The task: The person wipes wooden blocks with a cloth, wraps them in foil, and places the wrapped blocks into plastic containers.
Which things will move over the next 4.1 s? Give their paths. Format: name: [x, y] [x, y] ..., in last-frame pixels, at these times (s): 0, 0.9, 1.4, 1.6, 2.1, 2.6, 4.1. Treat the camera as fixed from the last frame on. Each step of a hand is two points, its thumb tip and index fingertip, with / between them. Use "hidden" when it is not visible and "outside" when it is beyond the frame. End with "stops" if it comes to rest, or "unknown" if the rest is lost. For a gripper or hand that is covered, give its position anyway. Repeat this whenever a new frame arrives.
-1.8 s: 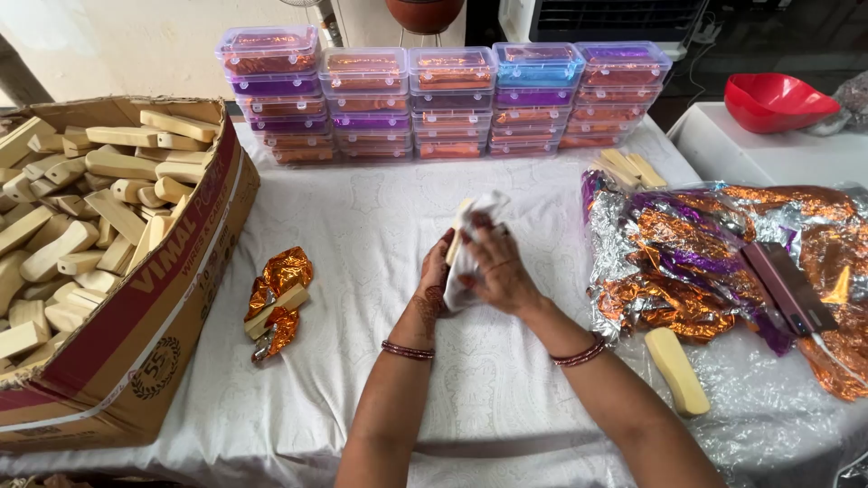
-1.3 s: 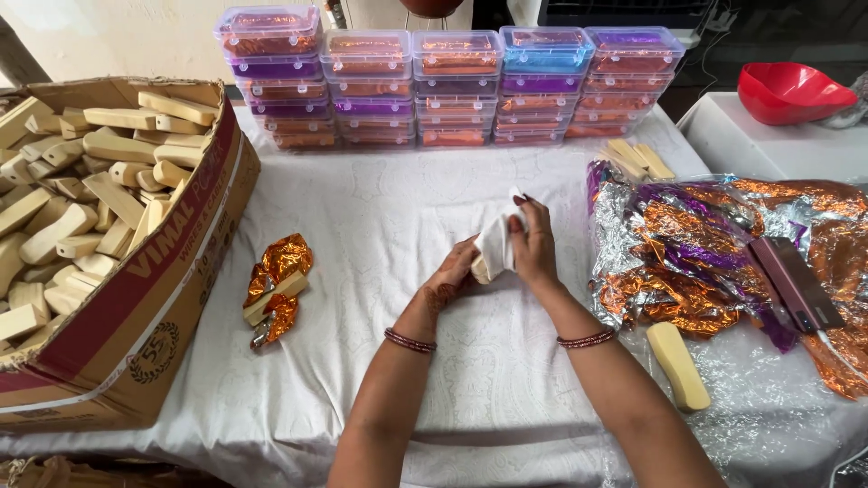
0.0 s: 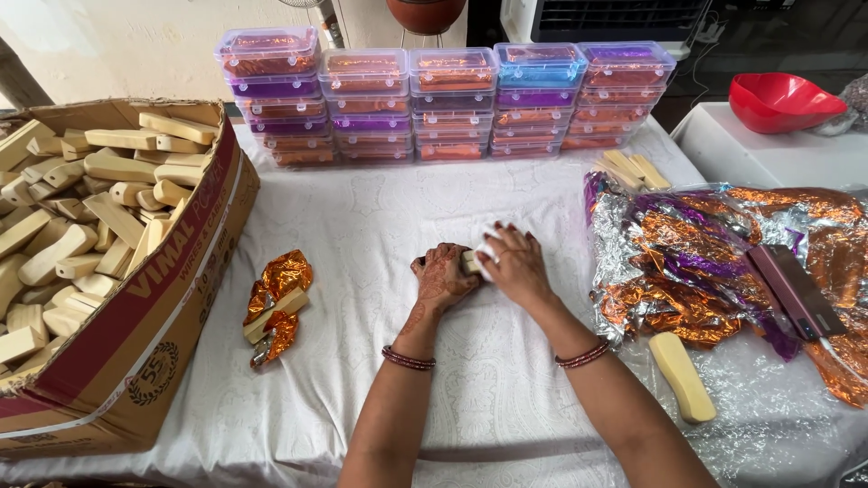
white wiping cloth: [491, 249] [519, 207] [485, 246] [514, 243] [545, 241] stops
bunch of pale wooden blocks: [475, 260] [480, 253] [475, 252] [485, 249] [518, 241] [495, 251] [495, 251]
single pale wooden block: [681, 377] [681, 377] [681, 377] [681, 377] [689, 356] [738, 219] [747, 234]
left hand: [481, 280]/[467, 254] [480, 277]/[454, 236] [476, 274]/[458, 237] [474, 270]/[456, 235] [513, 253]/[495, 215] [645, 307]/[632, 257] [631, 431]/[631, 417]
right hand: [476, 257]/[482, 240] [511, 228]/[516, 212] [486, 240]/[487, 229] [508, 220]/[521, 207] [651, 304]/[679, 276] [719, 244]/[747, 211] [686, 479]/[686, 446]

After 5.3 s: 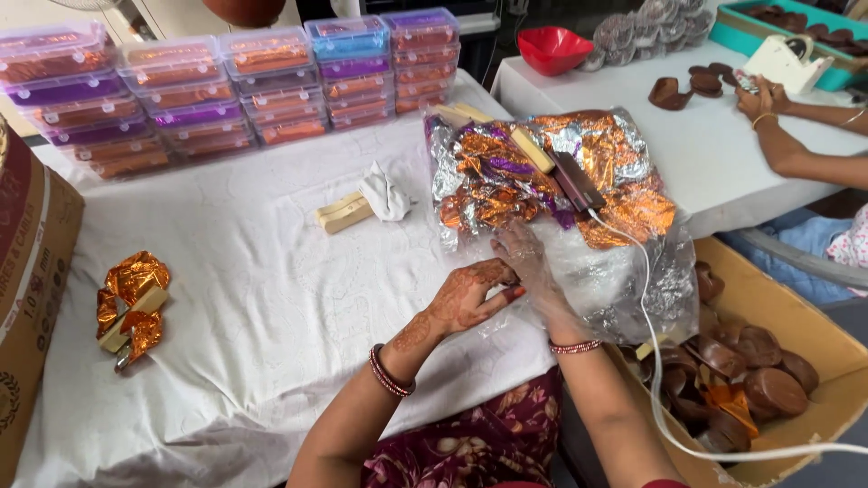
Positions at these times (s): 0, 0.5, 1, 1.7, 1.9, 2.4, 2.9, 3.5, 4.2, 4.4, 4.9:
white wiping cloth: [385, 194] [385, 194] [385, 194] [385, 194] [385, 194] [385, 194] [366, 197] [373, 148] stops
bunch of pale wooden blocks: [346, 211] [346, 211] [346, 211] [346, 211] [346, 211] [346, 211] [346, 211] [341, 197] [364, 177] stops
orange and silver foil sheet: hidden hidden hidden [512, 300] [508, 319] [461, 319] [305, 223] [312, 219] [327, 239] [326, 238] [306, 219]
left hand: [519, 294]/[513, 288] [490, 232]/[488, 217] [492, 236]/[490, 223] [494, 240]/[494, 221] [522, 259]/[524, 248] [441, 283]/[455, 237] [272, 214]/[246, 198] [266, 210]/[267, 197] [328, 230]/[306, 201] [325, 226]/[315, 217] [256, 216]/[260, 208]
right hand: [509, 260]/[490, 243] [480, 261]/[486, 238] [482, 273]/[492, 253] [514, 371]/[510, 358] [528, 367]/[531, 366] [506, 289]/[507, 289] [363, 177]/[368, 165] [356, 195]/[339, 171] [338, 209]/[335, 208] [340, 224]/[340, 217] [338, 229]/[332, 213]

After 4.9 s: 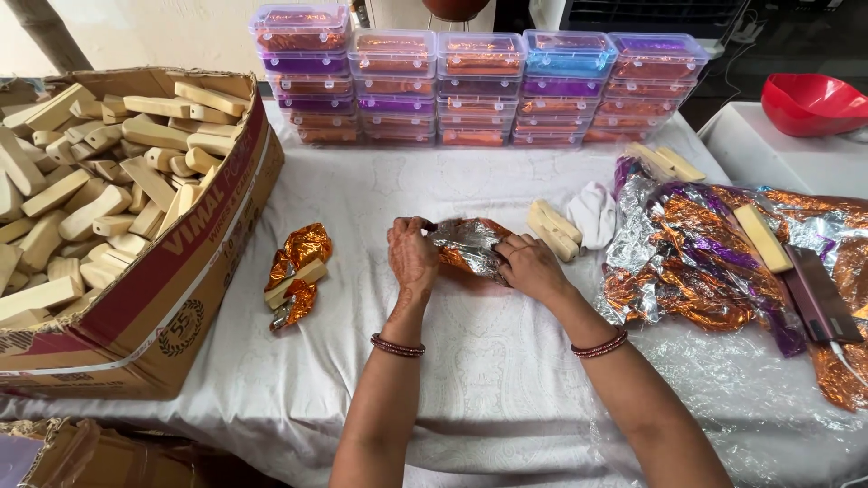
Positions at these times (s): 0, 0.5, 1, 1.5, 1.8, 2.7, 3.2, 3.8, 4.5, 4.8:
orange and silver foil sheet: [471, 249] [475, 250] [475, 263] [479, 260] [481, 270] [489, 261] [471, 249] [475, 256] [486, 270] [486, 268]
left hand: [425, 234]/[430, 226] [467, 252]/[464, 234] [478, 285]/[459, 239] [471, 259]/[473, 231] [472, 246]/[459, 212] [478, 253]/[459, 225] [488, 287]/[450, 232] [504, 307]/[471, 248] [493, 299]/[480, 256] [490, 306]/[472, 250]
right hand: [499, 268]/[497, 249] [496, 270]/[489, 261] [505, 256]/[504, 226] [501, 264]/[492, 228] [501, 253]/[501, 216] [513, 234]/[512, 227] [505, 268]/[495, 255] [491, 253]/[476, 254] [502, 250]/[488, 247] [513, 247]/[509, 231]

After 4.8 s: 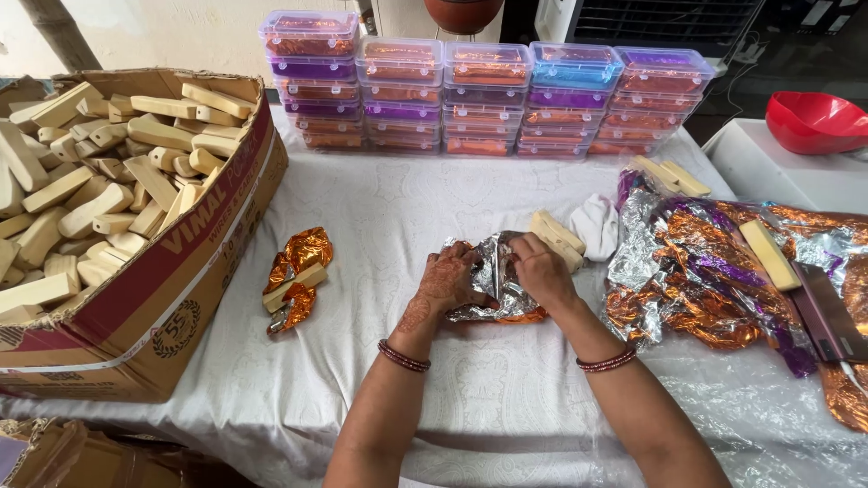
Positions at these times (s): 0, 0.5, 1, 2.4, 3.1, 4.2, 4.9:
bunch of pale wooden blocks: [557, 239] [557, 239] [550, 229] [501, 256] [505, 264] [512, 280] [505, 273]
orange and silver foil sheet: [494, 278] [487, 275] [469, 263] [470, 253] [488, 261] [493, 256] [491, 250]
left hand: [497, 315]/[480, 260] [483, 285]/[448, 235] [510, 288]/[484, 252] [499, 293]/[451, 231] [492, 313]/[458, 220] [503, 301]/[504, 255] [497, 312]/[483, 256]
right hand: [520, 258]/[516, 242] [488, 274]/[500, 246] [533, 238]/[527, 225] [506, 278]/[511, 245] [508, 282]/[510, 249] [528, 304]/[517, 262] [524, 297]/[522, 290]

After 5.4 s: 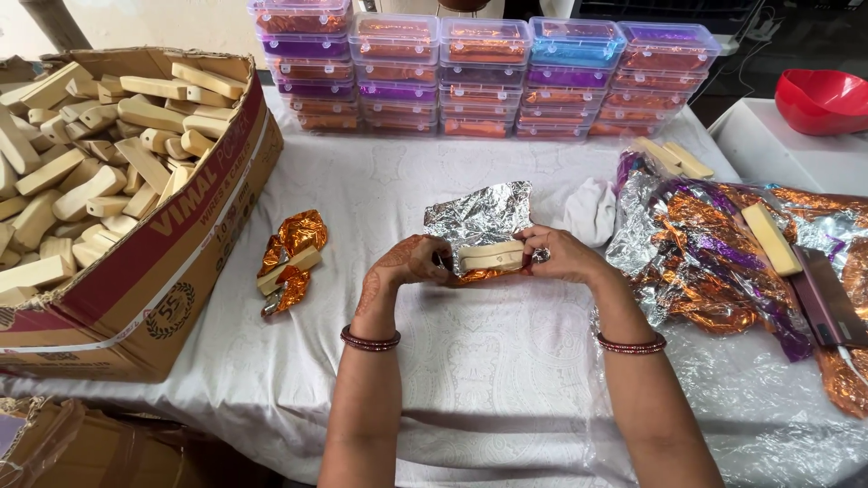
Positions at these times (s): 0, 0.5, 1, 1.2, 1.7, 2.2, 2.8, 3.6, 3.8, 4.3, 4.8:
bunch of pale wooden blocks: [492, 256] [474, 255] [486, 258] [491, 252] stops
left hand: [450, 284]/[449, 263] [439, 272]/[451, 259] [442, 271]/[450, 256] [439, 267]/[446, 256] [473, 275]/[466, 251] [471, 258]/[461, 252] [473, 257]/[459, 255] [470, 256]/[457, 254] stops
right hand: [522, 279]/[524, 268] [480, 278]/[470, 262] [487, 284]/[494, 267] [519, 288]/[521, 256] [527, 269]/[533, 260] [518, 257]/[529, 255] [519, 259]/[524, 253] [517, 257]/[524, 254] stops

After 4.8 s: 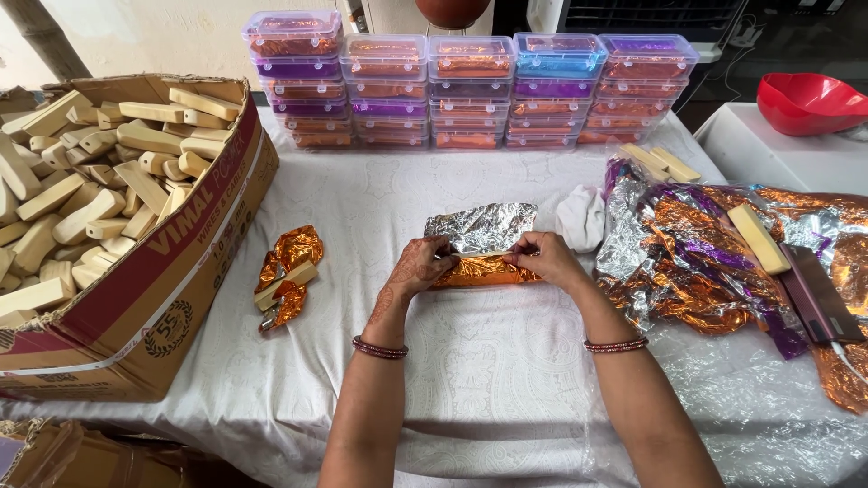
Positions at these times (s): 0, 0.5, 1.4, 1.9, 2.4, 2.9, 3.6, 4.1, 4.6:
left hand: [460, 258]/[448, 261] [487, 263]/[480, 249] [426, 237]/[423, 229] [482, 256]/[476, 252] [478, 257]/[468, 250] [476, 255]/[470, 251] [482, 255]/[461, 239] [485, 259]/[455, 234] [468, 255]/[423, 207]
right hand: [503, 260]/[514, 260] [504, 261]/[514, 264] [505, 260]/[515, 261] [506, 260]/[514, 257] [530, 232]/[553, 222] [535, 231]/[534, 228] [494, 257]/[510, 256] [498, 262]/[509, 246] [499, 264]/[507, 237]

